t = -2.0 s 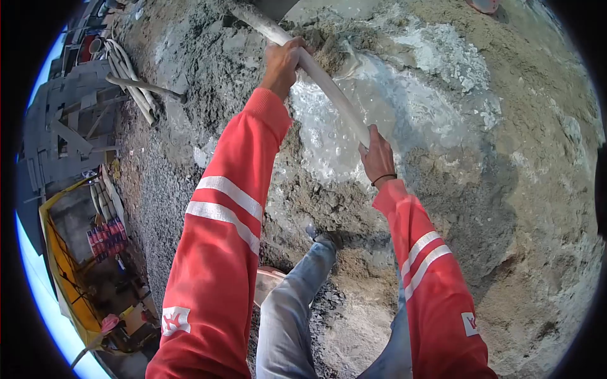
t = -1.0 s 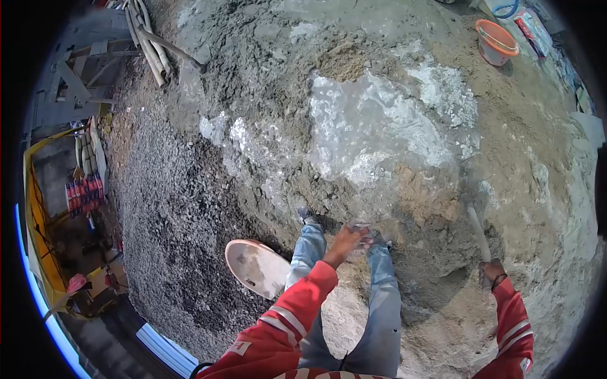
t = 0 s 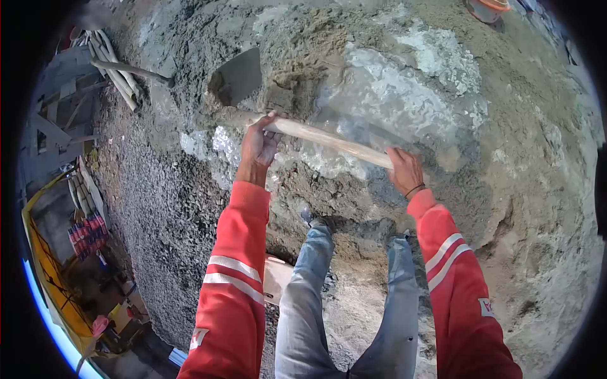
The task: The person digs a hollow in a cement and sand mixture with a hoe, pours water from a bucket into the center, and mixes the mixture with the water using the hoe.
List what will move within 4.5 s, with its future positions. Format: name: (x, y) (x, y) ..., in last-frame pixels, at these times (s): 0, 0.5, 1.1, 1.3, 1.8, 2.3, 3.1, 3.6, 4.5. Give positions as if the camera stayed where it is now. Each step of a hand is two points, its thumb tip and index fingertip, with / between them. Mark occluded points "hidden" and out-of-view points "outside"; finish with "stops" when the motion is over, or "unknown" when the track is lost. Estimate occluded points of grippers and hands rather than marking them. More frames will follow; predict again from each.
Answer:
wooden-handled hoe: (287, 127) (497, 172) (445, 229) (374, 224) (319, 205) (546, 115) (492, 172) (349, 72) (488, 119)
left hand: (267, 113)/(272, 110) (438, 215)/(424, 191) (409, 235)/(407, 233) (373, 202)/(377, 205) (302, 181)/(306, 186) (440, 259)/(430, 238) (340, 233)/(343, 220) (369, 71)/(363, 75) (487, 177)/(482, 167)
right hand: (391, 162)/(388, 147) (480, 261)/(486, 256) (453, 320)/(464, 307) (453, 303)/(457, 283) (406, 220)/(404, 207) (529, 201)/(531, 203) (537, 202)/(536, 207) (396, 179)/(406, 166) (472, 213)/(479, 205)

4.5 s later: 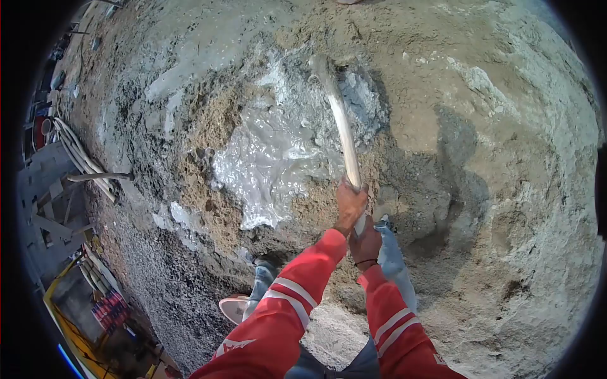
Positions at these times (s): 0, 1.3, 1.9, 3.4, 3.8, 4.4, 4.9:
wooden-handled hoe: (341, 121) (449, 136) (348, 249) (364, 97) (373, 166) (321, 190) (236, 138)
left hand: (363, 183)/(354, 175) (428, 226)/(419, 206) (360, 266)/(358, 269) (376, 104)/(365, 105) (378, 174)/(366, 173) (336, 166)/(341, 167) (246, 133)/(250, 135)
right hand: (352, 228)/(363, 216) (378, 268)/(389, 254) (333, 306)/(332, 307) (370, 183)/(380, 176) (366, 253)/(379, 246) (334, 302)/(342, 292) (299, 222)/(305, 210)

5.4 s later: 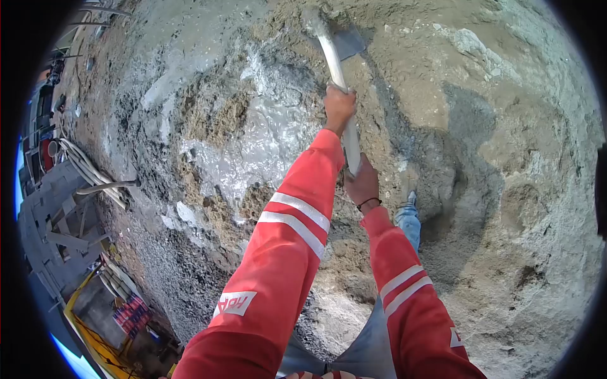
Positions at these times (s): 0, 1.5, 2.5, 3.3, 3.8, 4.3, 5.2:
wooden-handled hoe: (338, 78) (196, 206) (237, 119) (272, 109) (369, 101) (344, 170) (223, 242)
left hand: (348, 88)/(338, 88) (204, 202)/(206, 201) (262, 121)/(260, 127) (285, 195)/(296, 193) (383, 124)/(373, 123) (359, 186)/(353, 185) (232, 234)/(233, 234)
right hand: (347, 169)/(356, 157) (278, 254)/(275, 240) (281, 209)/(284, 191) (308, 187)/(314, 170) (364, 220)/(365, 212) (327, 252)/(326, 250) (293, 322)/(295, 306)

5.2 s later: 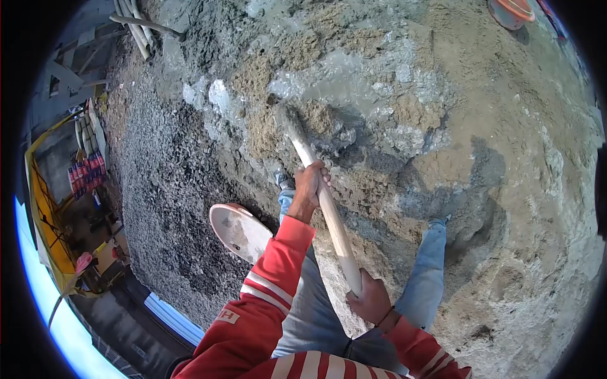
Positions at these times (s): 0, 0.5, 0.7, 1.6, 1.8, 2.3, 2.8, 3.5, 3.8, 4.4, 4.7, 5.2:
wooden-handled hoe: (309, 163) (261, 139) (302, 195) (327, 214) (332, 217) (349, 231) (322, 143) (474, 137) (424, 199) (360, 218) (360, 178) (362, 228)
left hand: (323, 161)/(322, 161) (276, 130)/(277, 135) (317, 184)/(319, 185) (337, 207)/(338, 212) (340, 212)/(342, 217) (360, 220)/(360, 221) (309, 121)/(310, 130) (478, 151)/(470, 146) (418, 215)/(410, 204) (365, 206)/(368, 207) (366, 165)/(367, 168) (337, 207)/(340, 220)
right hand: (350, 289)/(358, 273) (373, 231)/(378, 208) (410, 279)/(414, 264) (400, 266)/(400, 256) (379, 288)/(383, 273) (360, 298)/(372, 290) (442, 180)/(440, 163) (423, 232)/(430, 225) (382, 266)/(387, 260) (368, 330)/(377, 322) (417, 271)/(422, 259) (460, 256)/(481, 233)

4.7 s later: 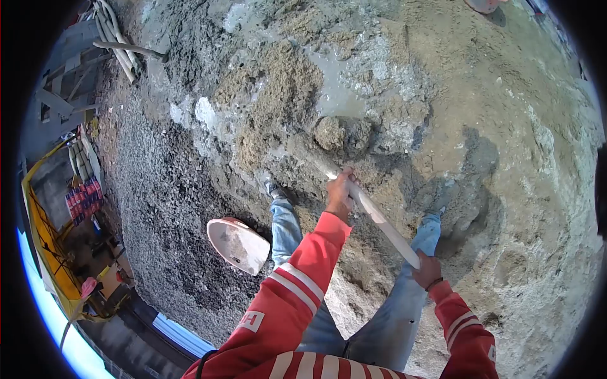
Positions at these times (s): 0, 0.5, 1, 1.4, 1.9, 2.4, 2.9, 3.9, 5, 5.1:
wooden-handled hoe: (345, 180) (351, 229) (345, 225) (360, 193) (428, 288) (541, 258) hidden hidden (187, 222) (210, 215)
left hand: (349, 167)/(351, 169) (326, 211)/(330, 223) (335, 243)/(336, 242) (349, 196)/(348, 194) (409, 255)/(416, 266) unknown
right hand: (414, 266)/(417, 253) (452, 246)/(471, 220) (359, 163)/(360, 175) (430, 96)/(437, 120) (485, 310)/(501, 286) (537, 288)/(546, 276) (522, 308)/(532, 295) (492, 286)/(505, 269) (244, 246)/(239, 233) (253, 246)/(250, 231)

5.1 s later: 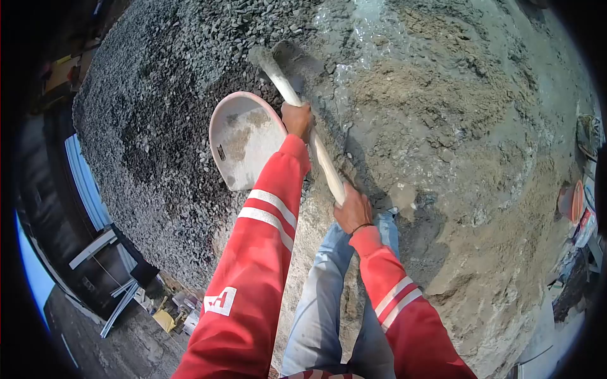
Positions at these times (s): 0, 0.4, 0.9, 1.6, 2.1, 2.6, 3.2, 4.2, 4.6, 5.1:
wooden-handled hoe: (293, 100) (346, 150) (323, 29) (375, 75) (409, 149) (348, 2) (364, 44) (439, 177) (374, 40) (323, 63)
left hand: (304, 102)/(298, 105) (364, 156)/(358, 156) (337, 29)/(327, 32) (373, 87)/(366, 87) (436, 168)/(431, 176) (356, 10)/(344, 7) (377, 63)/(364, 55) (464, 177)/(461, 185) (388, 35)/(380, 36) (334, 72)/(322, 68)
right hand: (338, 201)/(346, 179) (390, 258)/(395, 246) (346, 109)/(353, 97) (371, 173)/(373, 175) (422, 292)/(431, 280) (334, 84)/(343, 78) (337, 137)/(346, 132) (451, 325)/(459, 314) (366, 195)/(381, 182) (323, 167)/(338, 151)

